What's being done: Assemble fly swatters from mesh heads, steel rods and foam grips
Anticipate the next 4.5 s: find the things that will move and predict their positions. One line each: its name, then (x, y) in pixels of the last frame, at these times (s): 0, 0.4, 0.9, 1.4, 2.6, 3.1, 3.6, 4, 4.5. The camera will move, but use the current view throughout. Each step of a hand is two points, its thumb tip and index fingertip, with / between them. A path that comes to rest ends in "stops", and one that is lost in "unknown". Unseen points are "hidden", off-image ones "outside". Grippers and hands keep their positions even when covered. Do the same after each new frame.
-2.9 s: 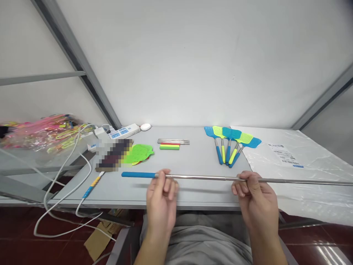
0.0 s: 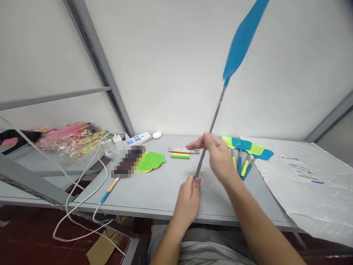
blue telescopic fly swatter: (222, 97) (234, 120) (219, 151) (207, 149) (235, 142) (235, 144) (236, 147) (236, 150) (231, 149)
left hand: (199, 179)/(199, 190) (204, 181)/(203, 191) (204, 182)/(203, 190) (202, 180)/(202, 189) (233, 148)/(228, 151) unknown
right hand: (210, 132)/(200, 147) (234, 103)/(216, 113) (209, 150)/(197, 151) (221, 119)/(209, 120) (256, 180)/(253, 176) (258, 180)/(253, 176) (257, 180)/(253, 177) (256, 180)/(253, 178) (254, 182)/(252, 178)

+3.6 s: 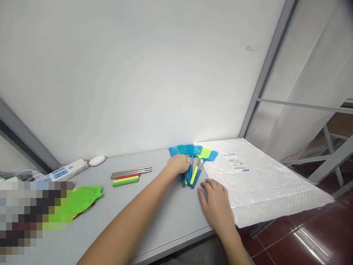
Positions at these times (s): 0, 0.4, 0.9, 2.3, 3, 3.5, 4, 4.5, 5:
blue telescopic fly swatter: (185, 158) (185, 162) (176, 166) stops
telescopic steel rod: (132, 172) (132, 172) (132, 172) hidden (163, 166) (140, 200) (120, 214) (128, 214) (133, 216)
green foam grip: (126, 183) (126, 183) (126, 183) (130, 186) (141, 193) (139, 214) (140, 214) (142, 214) (144, 215)
left hand: (189, 165)/(186, 161) (187, 166)/(184, 165) (177, 178)/(177, 177) (124, 190)/(126, 188) (138, 198)/(140, 198) (144, 212)/(142, 221) (144, 212)/(140, 224) (146, 213)/(141, 225) (146, 215)/(147, 221)

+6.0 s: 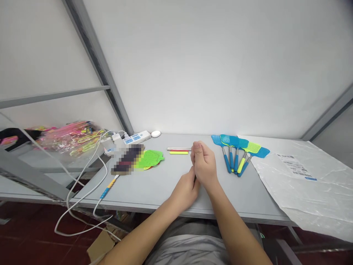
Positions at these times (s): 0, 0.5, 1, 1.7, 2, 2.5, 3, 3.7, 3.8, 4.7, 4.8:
telescopic steel rod: hidden hidden hidden hidden (229, 162) (229, 169) (227, 157) (197, 180) (199, 179) (192, 171) (192, 169)
green foam grip: hidden hidden hidden (198, 174) (208, 170) (214, 178) (214, 176) (210, 188) (212, 188) (202, 177) (203, 177)
left hand: (200, 178)/(204, 173) (199, 177)/(202, 174) (198, 177)/(202, 174) (200, 177)/(204, 174) (203, 177)/(203, 178) (205, 187)/(200, 195) (207, 191)/(201, 196) (182, 175)/(186, 176) (185, 175)/(188, 175) (170, 163)/(172, 161) (160, 164)/(161, 153)
right hand: (197, 143)/(196, 158) (193, 146)/(194, 160) (193, 148)/(194, 161) (204, 146)/(200, 159) (253, 148)/(239, 157) (248, 153)/(242, 161) (227, 153)/(221, 151) (196, 185)/(187, 175) (199, 184)/(190, 175) (195, 173)/(192, 172) (195, 172)/(192, 170)

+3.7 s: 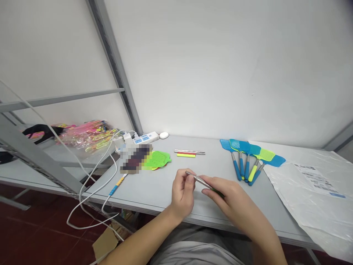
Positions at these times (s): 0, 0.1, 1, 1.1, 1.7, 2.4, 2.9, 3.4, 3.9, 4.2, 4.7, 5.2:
telescopic steel rod: (205, 184) (208, 184) (200, 175) (200, 172) (201, 177) (205, 180) (205, 181) (205, 181) (202, 181) (207, 177) (220, 168) (212, 178)
green foam grip: (220, 194) (221, 194) (210, 182) (211, 182) (214, 187) (218, 192) (218, 193) (216, 192) hidden hidden hidden (223, 191)
green mesh swatter head: (158, 160) (158, 160) (158, 160) (164, 159) (169, 151) (175, 158) (176, 159) (176, 162) (176, 157) (180, 152) (199, 140) (184, 150)
left hand: (190, 177)/(194, 179) (193, 178)/(196, 178) (178, 164)/(180, 163) (168, 164)/(169, 154) (164, 167)/(175, 160) (177, 175)/(185, 175) (178, 177)/(186, 178) (181, 178)/(188, 181) (176, 169)/(177, 163) (189, 168)/(196, 167) (230, 186)/(238, 192) (195, 168)/(203, 166)
right hand: (204, 190)/(195, 178) (208, 189)/(198, 179) (203, 177)/(199, 175) (203, 176)/(199, 174) (205, 182)/(202, 181) (210, 187)/(204, 185) (209, 188)/(203, 184) (210, 189)/(204, 182) (207, 188)/(202, 182) (211, 184)/(206, 179) (223, 184)/(216, 178) (215, 184)/(210, 179)

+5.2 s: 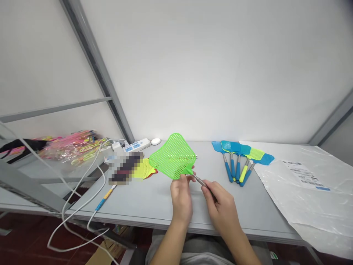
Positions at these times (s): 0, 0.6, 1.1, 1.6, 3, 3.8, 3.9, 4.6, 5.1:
telescopic steel rod: (202, 183) (200, 185) (198, 185) (193, 191) (209, 198) (190, 191) (183, 191) (185, 182) (192, 167)
green foam grip: (213, 196) hidden hidden (213, 201) (279, 221) (262, 209) (264, 214) (298, 210) (335, 217)
green mesh swatter head: (174, 157) (174, 164) (170, 169) (159, 173) (145, 177) (96, 173) (81, 167) (66, 155) (87, 131)
left hand: (183, 175)/(191, 172) (188, 178)/(198, 186) (181, 178)/(187, 176) (170, 179)/(175, 177) (178, 187)/(184, 186) (173, 185)/(180, 186) (155, 182)/(162, 183) (165, 175)/(172, 177) (178, 160)/(185, 158)
right hand: (205, 190)/(200, 184) (205, 190)/(201, 188) (200, 190)/(199, 187) (215, 205)/(212, 204) (222, 204)/(219, 202) (216, 201)/(213, 198) (221, 203)/(218, 200) (254, 202)/(251, 198) (274, 198)/(272, 195)

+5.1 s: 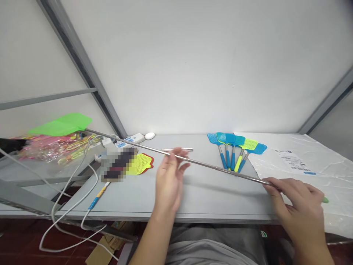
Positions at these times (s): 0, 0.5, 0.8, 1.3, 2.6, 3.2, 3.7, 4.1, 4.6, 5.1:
telescopic steel rod: (188, 160) (169, 151) (164, 150) (159, 162) (168, 168) (179, 172) (178, 171) (186, 174) (203, 180) (217, 182)
green foam grip: (323, 199) (256, 179) (251, 178) (242, 183) (243, 186) (243, 190) (243, 189) (245, 188) (241, 190) (236, 188)
green mesh swatter head: (63, 125) (52, 112) (62, 113) (49, 131) (69, 146) (95, 152) (102, 151) (112, 159) (150, 167) (182, 171)
left hand: (173, 154)/(180, 151) (165, 145)/(175, 148) (157, 144)/(167, 145) (176, 165)/(186, 164) (163, 166)/(166, 165) (212, 179)/(213, 177) (125, 156)/(139, 153) (147, 163)/(156, 164) (148, 170)/(157, 158) (190, 174)/(192, 168)
right hand: (267, 186)/(265, 183) (249, 180)/(248, 178) (250, 182)/(247, 176) (240, 185)/(239, 181) (240, 188)/(237, 184) (236, 190)/(235, 188) (240, 190)/(238, 188) (239, 188)/(238, 186) (235, 193)/(233, 190) (231, 188)/(228, 185)

